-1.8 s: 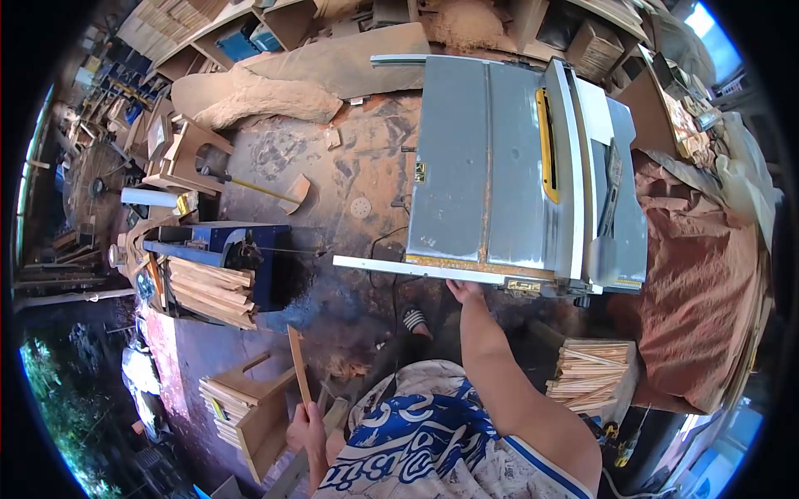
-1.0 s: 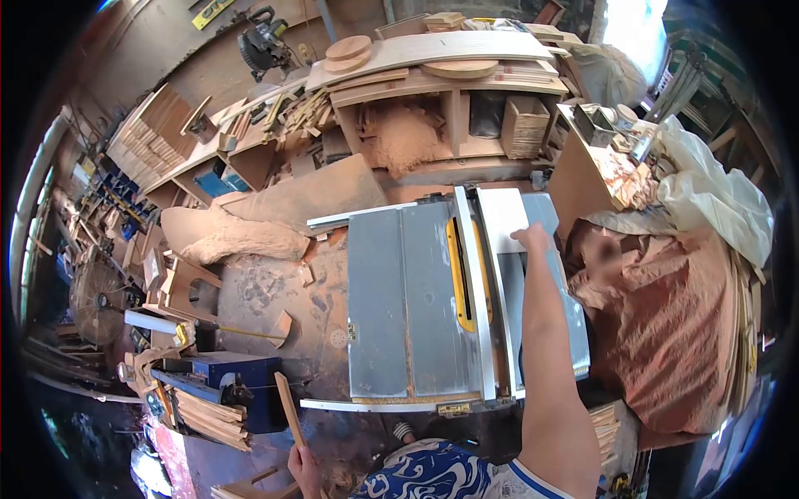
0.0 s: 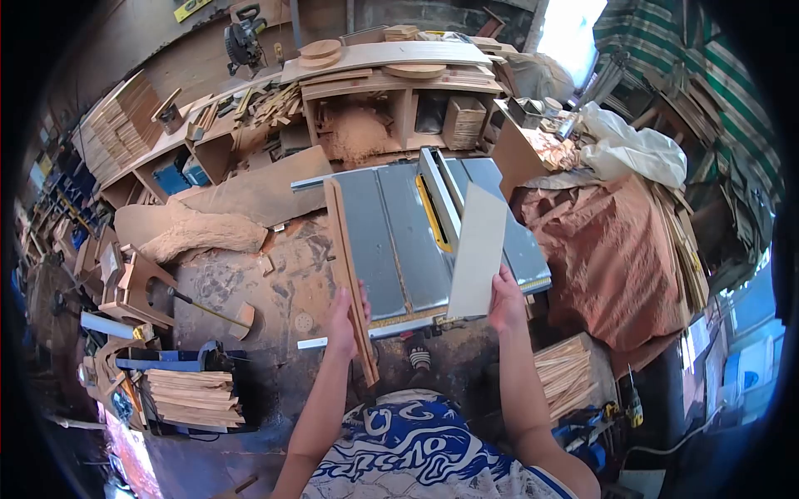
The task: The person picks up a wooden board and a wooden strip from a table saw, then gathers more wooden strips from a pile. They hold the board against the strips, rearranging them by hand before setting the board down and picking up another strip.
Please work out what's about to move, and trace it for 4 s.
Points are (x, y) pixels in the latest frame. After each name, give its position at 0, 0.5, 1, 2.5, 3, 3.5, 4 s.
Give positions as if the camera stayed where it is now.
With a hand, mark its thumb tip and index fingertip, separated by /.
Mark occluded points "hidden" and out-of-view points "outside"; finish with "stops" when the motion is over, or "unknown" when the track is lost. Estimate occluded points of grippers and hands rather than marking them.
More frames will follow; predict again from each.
pale rectangular wooden board: (477, 252) (440, 341) (473, 281) (541, 426) (540, 460) (539, 427) (490, 390)
grooved wooden strip: (350, 277) (384, 345) (425, 349) (504, 325) (584, 381) hidden hidden
left hand: (343, 286)/(360, 282) (381, 351)/(397, 330) (422, 357)/(432, 336) (509, 320)/(508, 325) (568, 388)/(568, 382) (339, 413)/(335, 408) (203, 406)/(206, 414)
right hand: (497, 268)/(492, 255) (463, 393)/(470, 361) (536, 353)/(567, 308) (568, 437)/(582, 406) (552, 466)/(569, 450) (547, 428)/(554, 414) (493, 406)/(500, 382)

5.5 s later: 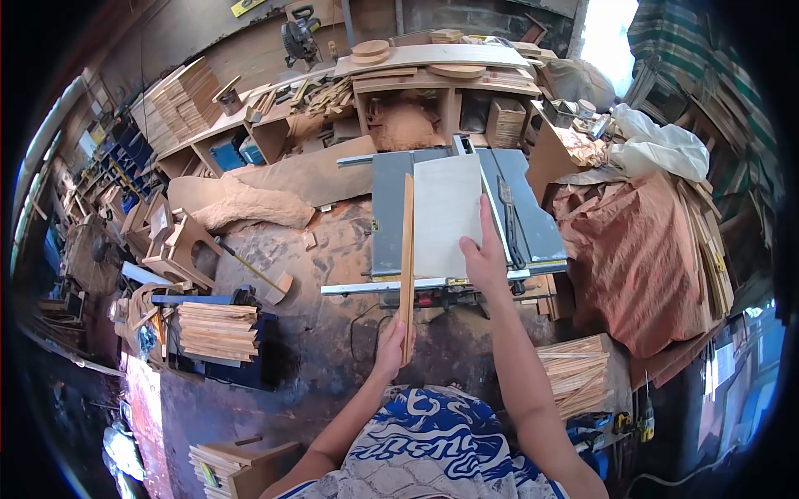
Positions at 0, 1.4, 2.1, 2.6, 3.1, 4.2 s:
pale rectangular wooden board: (447, 216) (457, 313) (530, 435) (530, 433) (495, 388) (424, 301)
grooved wooden strip: (407, 268) (392, 230) (603, 357) hidden hidden hidden
grooved wooden strip: hidden hidden hidden hidden (209, 339) (254, 256)
left hand: (400, 317)/(410, 309) (398, 245)/(406, 248) (528, 338)/(521, 322) (303, 350)/(298, 348) (215, 328)/(217, 337) (279, 276)/(273, 270)
right hand: (468, 234)/(489, 191) (487, 329)/(491, 285) (538, 441)/(552, 425) (539, 432)/(546, 425) (502, 392)/(507, 371) (447, 321)/(453, 284)

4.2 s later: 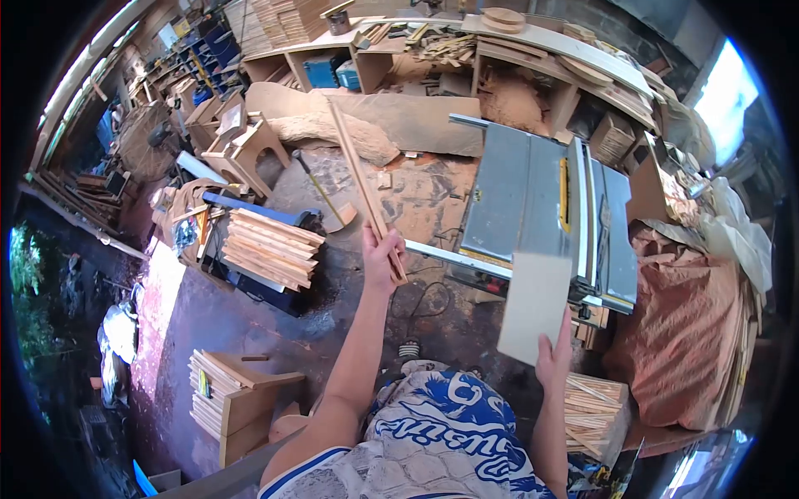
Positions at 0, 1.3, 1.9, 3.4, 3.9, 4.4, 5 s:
pale rectangular wooden board: (534, 308) (574, 274) (613, 388) (536, 381) (518, 370) (539, 189) (544, 284)
grooved wooden strip: (367, 193) (532, 229) (600, 278) hidden hidden hidden hidden
grooved wooden strip: hidden hidden hidden (274, 227) (268, 217) (450, 222) (484, 218)
left hand: (391, 226)/(383, 215) (526, 257)/(529, 244) (588, 282)/(591, 294) (288, 223)/(272, 226) (278, 216)/(268, 214) (438, 254)/(439, 234) (489, 233)/(483, 217)
right hand: (548, 336)/(570, 303) (587, 303)/(612, 259) (616, 422)/(639, 386) (538, 395)/(545, 383) (520, 390)/(531, 374) (563, 236)/(595, 187) (568, 314)/(586, 267)

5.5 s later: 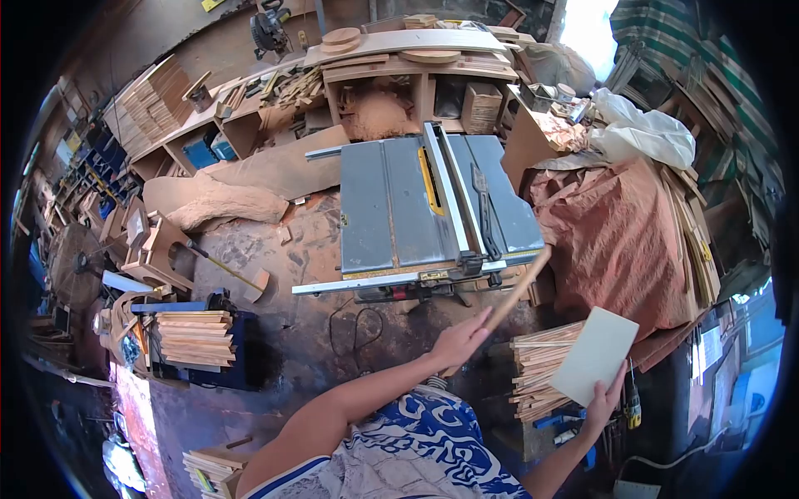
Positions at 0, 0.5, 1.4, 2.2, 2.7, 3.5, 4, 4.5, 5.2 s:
pale rectangular wooden board: (594, 357) (525, 380) (466, 377) (450, 354) (453, 363) (443, 362) (421, 271) (592, 318) (642, 375)
small bunch of wooden strips: hidden hidden hidden (190, 360) (191, 359) (180, 368) (351, 271) (538, 305) (613, 353)
left hand: (480, 327)/(481, 303) (318, 330)/(318, 325) (196, 318)/(192, 328) (207, 349)/(209, 356) (202, 344)/(209, 353) (200, 367)/(200, 365) (352, 333)/(355, 329) (503, 351)/(501, 347) (578, 374)/(575, 370)
right hand: (595, 381)/(617, 355) (533, 394)/(552, 374) (474, 388)/(490, 367) (462, 363)/(471, 338) (463, 373)/(471, 348) (454, 381)/(463, 356) (442, 302)/(461, 268) (591, 344)/(612, 327) (635, 394)/(653, 391)

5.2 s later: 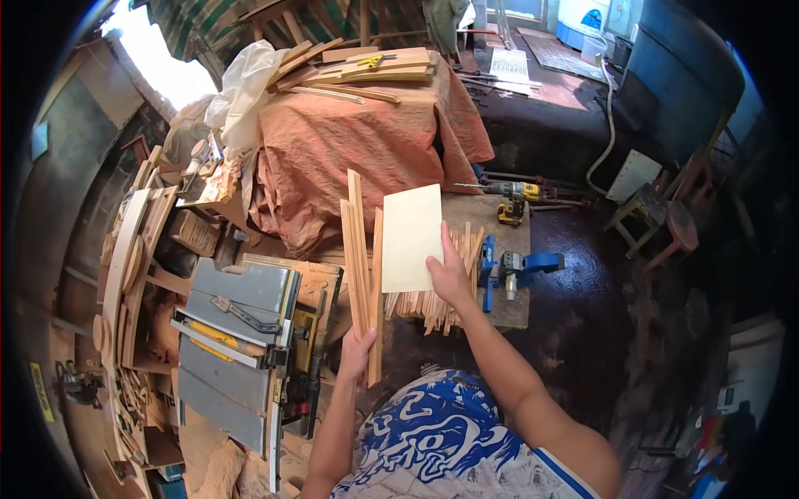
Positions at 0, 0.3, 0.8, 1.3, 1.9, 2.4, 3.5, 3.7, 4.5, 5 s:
pale rectangular wooden board: (412, 238) (430, 242) (437, 308) (507, 337) (467, 232) (445, 201) (467, 326) (498, 310) (438, 226) (470, 315)
small bunch of wooden strips: (365, 277) (382, 270) (388, 269) (392, 246) (411, 257) (383, 280) (398, 264) (402, 263) (407, 272) (397, 246)
left hand: (373, 327)/(375, 321) (386, 321)/(388, 315) (406, 288)/(407, 286) (399, 265)/(399, 264) (412, 288)/(416, 286) (401, 308)/(401, 297) (409, 280)/(408, 279) (415, 276)/(415, 274) (403, 290)/(414, 292) (393, 261)/(394, 261)
right hand: (433, 255)/(448, 219) (448, 259)/(467, 223) (456, 312)/(466, 278) (523, 350)/(530, 317) (481, 255)/(501, 224) (461, 218)/(478, 184) (488, 332)/(484, 296) (514, 319)/(522, 287) (453, 241)/(467, 207) (491, 328)/(494, 293)

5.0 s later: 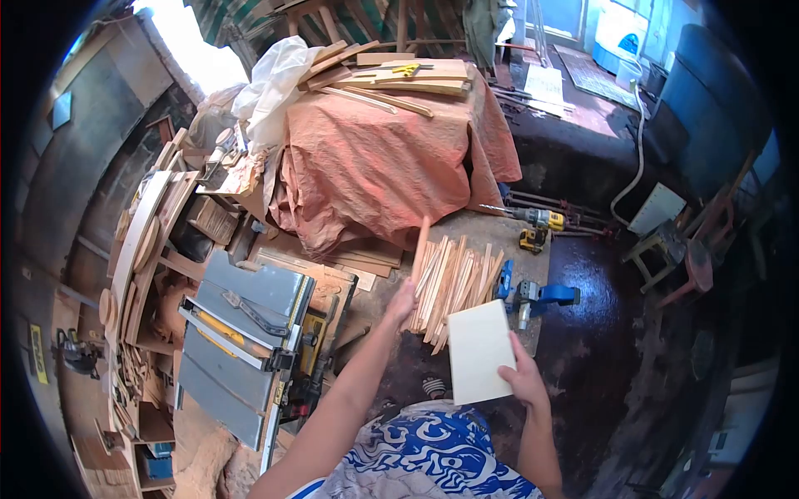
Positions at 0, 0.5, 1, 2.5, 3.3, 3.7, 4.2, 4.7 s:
pale rectangular wooden board: (481, 352) (426, 356) (345, 432) (330, 454) (331, 456) (327, 465) (301, 469) (292, 439)
bundle of wooden strips: hidden hidden outside outside outside outside outside (220, 405)
left hand: (410, 282)/(411, 282) (330, 421)/(329, 416) outside outside outside outside outside (284, 437)/(266, 417)
right hand: (500, 368)/(508, 332) (439, 358)/(433, 327) (351, 432)/(330, 413) (339, 459)/(319, 438) (341, 459)/(319, 440) (337, 471)/(317, 450) (315, 474)/(301, 458) (306, 446)/(297, 438)

